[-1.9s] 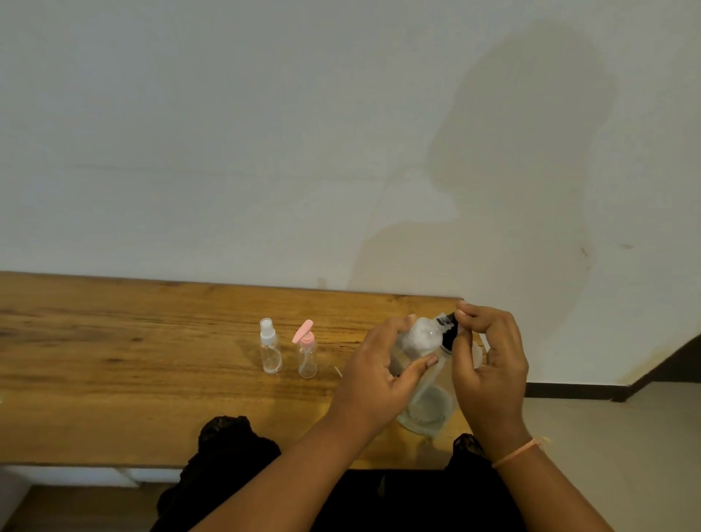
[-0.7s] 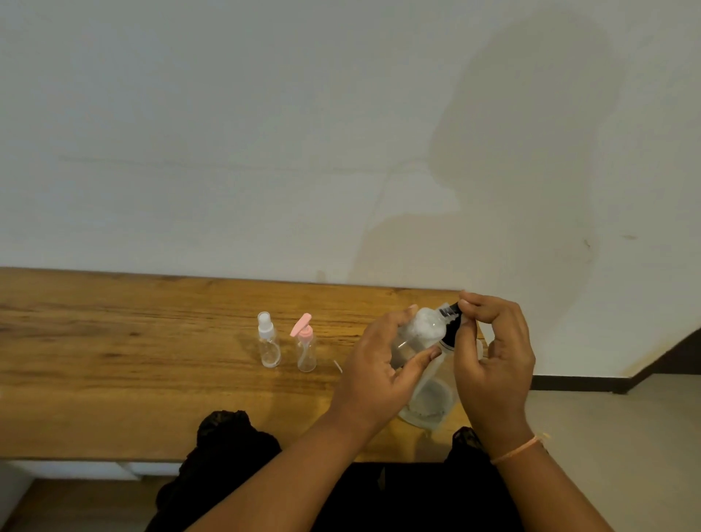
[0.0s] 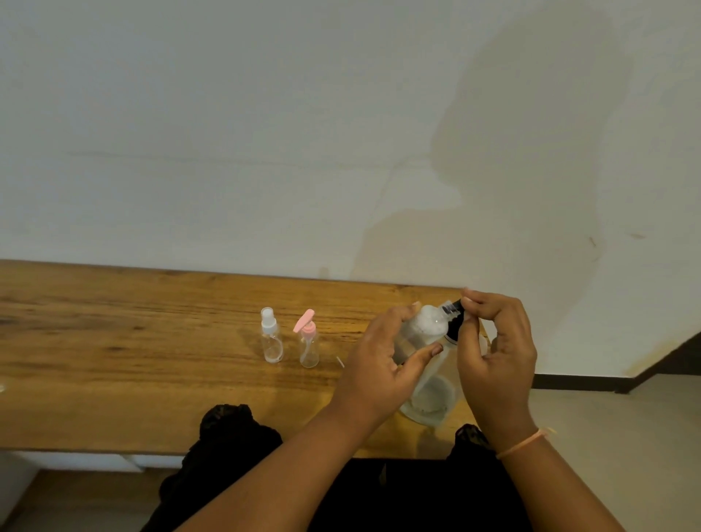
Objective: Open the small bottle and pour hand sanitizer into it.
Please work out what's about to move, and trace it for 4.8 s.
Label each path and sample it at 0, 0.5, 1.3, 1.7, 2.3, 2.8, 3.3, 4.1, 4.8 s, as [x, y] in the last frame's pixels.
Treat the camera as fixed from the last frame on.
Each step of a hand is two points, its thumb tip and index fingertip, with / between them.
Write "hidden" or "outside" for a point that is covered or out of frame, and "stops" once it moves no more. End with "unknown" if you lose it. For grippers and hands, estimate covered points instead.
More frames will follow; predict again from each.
small clear spray bottle: [419, 332] [419, 334] [422, 335] [422, 336] [420, 334] [421, 333] [419, 334] [420, 335] [398, 334]
left hand: [440, 344]/[423, 307] [440, 345]/[422, 310] [441, 348]/[424, 308] [441, 347]/[424, 306] [437, 347]/[420, 309] [442, 345]/[422, 308] [437, 346]/[421, 309] [442, 348]/[424, 310] [427, 348]/[405, 311]

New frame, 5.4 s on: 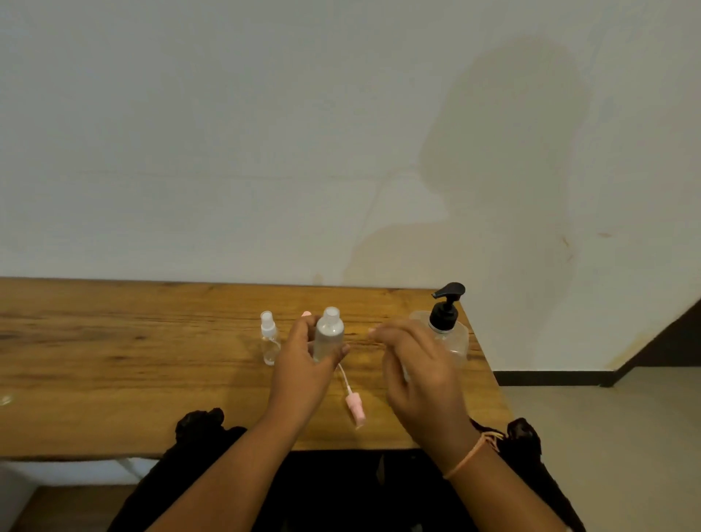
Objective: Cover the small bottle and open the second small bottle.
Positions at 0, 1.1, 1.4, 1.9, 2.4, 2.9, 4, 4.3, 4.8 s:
small clear spray bottle: [328, 337] [320, 338] [320, 341] [337, 354] [349, 360] stops
pink spray cap with tube: [354, 404] [386, 332] [389, 339] [369, 313] [360, 328] [357, 328] [350, 322] stops
left hand: [350, 343]/[331, 323] [339, 350]/[317, 318] [340, 352]/[322, 325] [357, 366]/[343, 337] [368, 371]/[355, 340] [373, 370]/[356, 340] [370, 358]/[355, 334] stops
right hand: [386, 342]/[369, 330] [377, 328]/[373, 322] [378, 341]/[370, 335] [358, 321]/[363, 297] [359, 333]/[354, 293] [350, 336]/[347, 308] [344, 336]/[366, 281] [335, 340]/[365, 284] [347, 336]/[346, 302]

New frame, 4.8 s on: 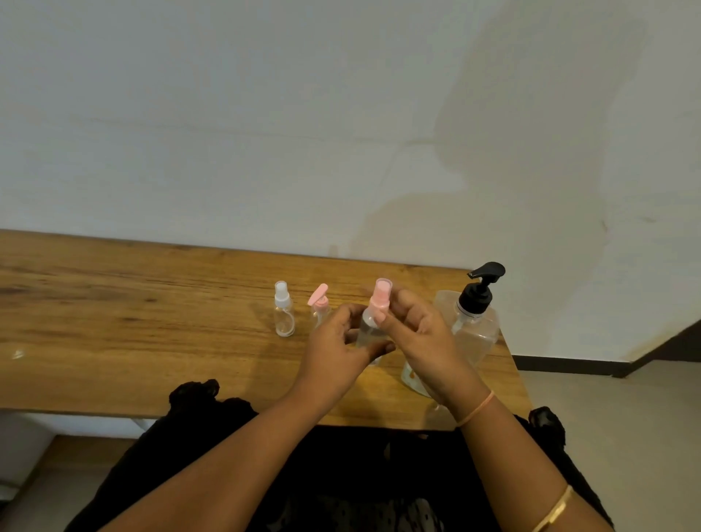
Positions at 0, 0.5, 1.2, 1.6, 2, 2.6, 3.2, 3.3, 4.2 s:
small clear spray bottle: [371, 335] [375, 335] [373, 335] [372, 338] [371, 339] [373, 345] [362, 330] [359, 327] [368, 327]
pink spray cap with tube: [380, 296] [383, 295] [378, 292] [377, 294] [377, 295] [376, 296] [366, 294] [360, 291] [372, 299]
left hand: [395, 339]/[381, 311] [395, 344]/[388, 310] [392, 342]/[388, 309] [390, 342]/[387, 316] [385, 339]/[386, 321] [390, 347]/[391, 321] [378, 332]/[376, 311] [372, 327]/[368, 307] [320, 356]/[315, 333]
right hand: [369, 313]/[370, 276] [374, 306]/[366, 288] [367, 305]/[361, 292] [369, 305]/[361, 295] [368, 305]/[361, 296] [370, 307]/[361, 295] [358, 310]/[357, 284] [352, 317]/[362, 282] [360, 316]/[369, 306]

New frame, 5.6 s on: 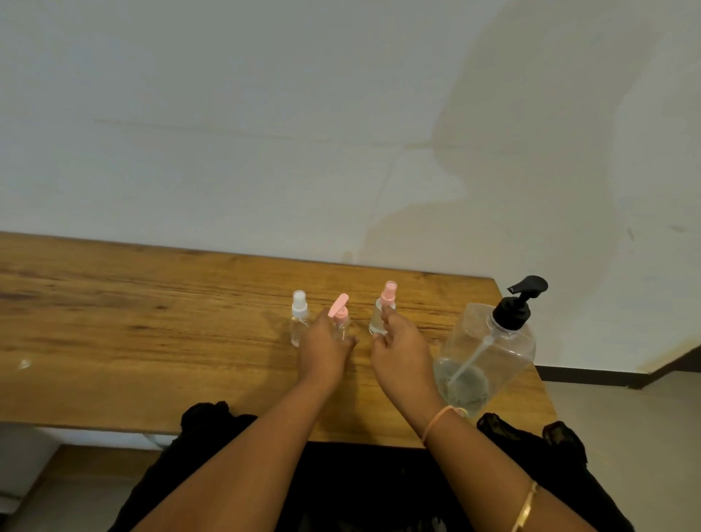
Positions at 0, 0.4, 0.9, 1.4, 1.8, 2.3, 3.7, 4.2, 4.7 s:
small clear pump bottle: [338, 331] [362, 334] [384, 355] [383, 362] [379, 346] [381, 350] [366, 343] [360, 346] [365, 349]
pink pump cap with tube: [340, 309] [367, 311] [393, 317] [388, 309] [382, 300] [385, 302] [426, 322] [401, 381] [398, 388]
left hand: [356, 332]/[338, 315] [371, 325]/[366, 316] [392, 336]/[376, 337] [393, 333]/[377, 318] [390, 323]/[374, 310] [387, 326]/[374, 315] [369, 343]/[364, 312] [363, 344]/[350, 316] [369, 347]/[356, 321]
right hand: [377, 330]/[382, 297] [363, 321]/[377, 293] [357, 323]/[380, 318] [368, 318]/[365, 298] [368, 313]/[402, 264] [362, 313]/[412, 256] [402, 316]/[411, 285] [396, 372]/[385, 363] [403, 389]/[400, 382]

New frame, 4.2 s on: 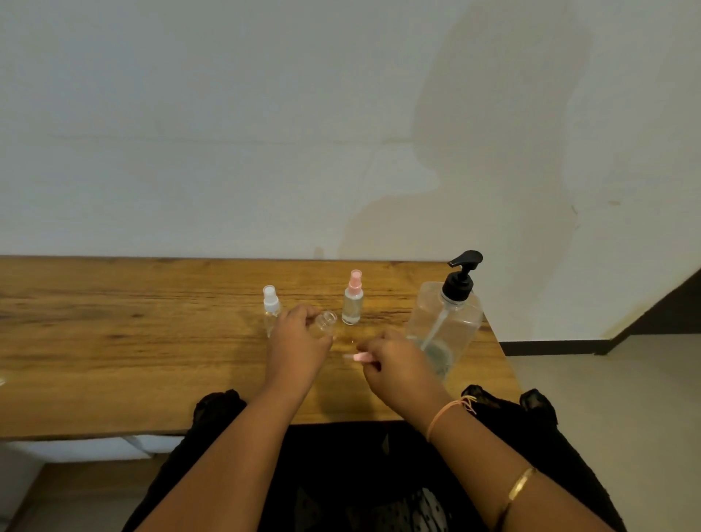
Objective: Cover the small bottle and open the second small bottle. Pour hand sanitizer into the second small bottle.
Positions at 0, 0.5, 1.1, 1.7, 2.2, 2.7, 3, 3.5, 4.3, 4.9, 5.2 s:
small clear pump bottle: [320, 326] [323, 328] [326, 331] [335, 325] [369, 319] [374, 321] [386, 314] [397, 295] [398, 284] [396, 279] [396, 276]
pink pump cap with tube: [365, 358] [367, 367] [366, 376] [375, 385] stops
large sanitizer bottle with black pump: [442, 326] [442, 326] [442, 326] [442, 326] [442, 326] [440, 330] [429, 322] [424, 324] stops
left hand: [332, 330]/[319, 305] [338, 332]/[324, 309] [341, 339]/[327, 315] [351, 330]/[338, 313] [387, 322]/[375, 305] [394, 322]/[381, 300] [405, 319]/[396, 294] [421, 299]/[408, 260] [429, 290]/[405, 255] [424, 286]/[409, 250] [414, 286]/[405, 247]
right hand: [363, 352]/[354, 345] [374, 369]/[372, 363] [369, 368]/[372, 357] [380, 334]/[373, 326] [434, 313]/[445, 296] [437, 289]/[454, 269] [427, 281]/[437, 267] [449, 272]/[457, 233] [445, 269]/[435, 255] [448, 265]/[439, 255] [446, 263]/[437, 250]

